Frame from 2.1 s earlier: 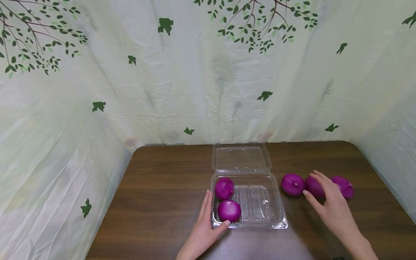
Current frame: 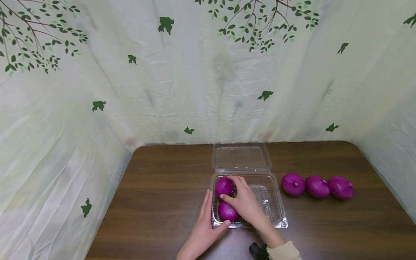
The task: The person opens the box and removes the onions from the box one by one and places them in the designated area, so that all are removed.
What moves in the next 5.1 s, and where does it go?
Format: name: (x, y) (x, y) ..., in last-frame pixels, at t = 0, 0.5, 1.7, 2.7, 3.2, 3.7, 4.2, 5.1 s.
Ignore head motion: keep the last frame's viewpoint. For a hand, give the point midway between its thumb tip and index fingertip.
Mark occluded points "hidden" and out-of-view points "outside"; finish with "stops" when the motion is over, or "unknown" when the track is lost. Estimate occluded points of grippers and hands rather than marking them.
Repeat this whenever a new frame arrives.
purple onion: (224, 188) (225, 188) (238, 185) (265, 191) (281, 195) (296, 201) (300, 208) (301, 207)
right hand: (217, 185) (216, 186) (229, 184) (257, 191) (273, 194) (287, 198) (292, 205) (293, 204)

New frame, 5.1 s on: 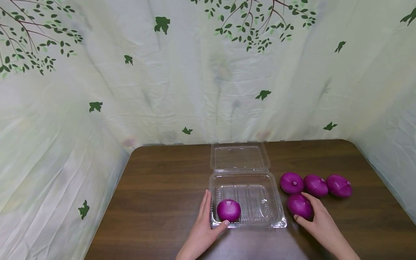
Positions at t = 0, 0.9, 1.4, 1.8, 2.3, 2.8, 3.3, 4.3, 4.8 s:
purple onion: (229, 210) (229, 210) (229, 210) (229, 210) (227, 210) (228, 205) (236, 196) (249, 197) (260, 198)
right hand: (292, 204) (271, 198) (243, 203) (229, 205) (220, 205) (221, 203) (225, 194) (240, 198) (249, 196)

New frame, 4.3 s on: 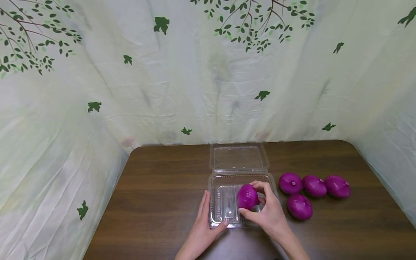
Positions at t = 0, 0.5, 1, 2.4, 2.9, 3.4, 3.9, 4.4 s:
purple onion: (248, 197) (259, 198) (277, 200) (328, 207) (332, 213) (327, 213) (324, 208) (323, 207)
right hand: (240, 198) (249, 197) (267, 197) (317, 203) (321, 210) (317, 210) (316, 206) (315, 205)

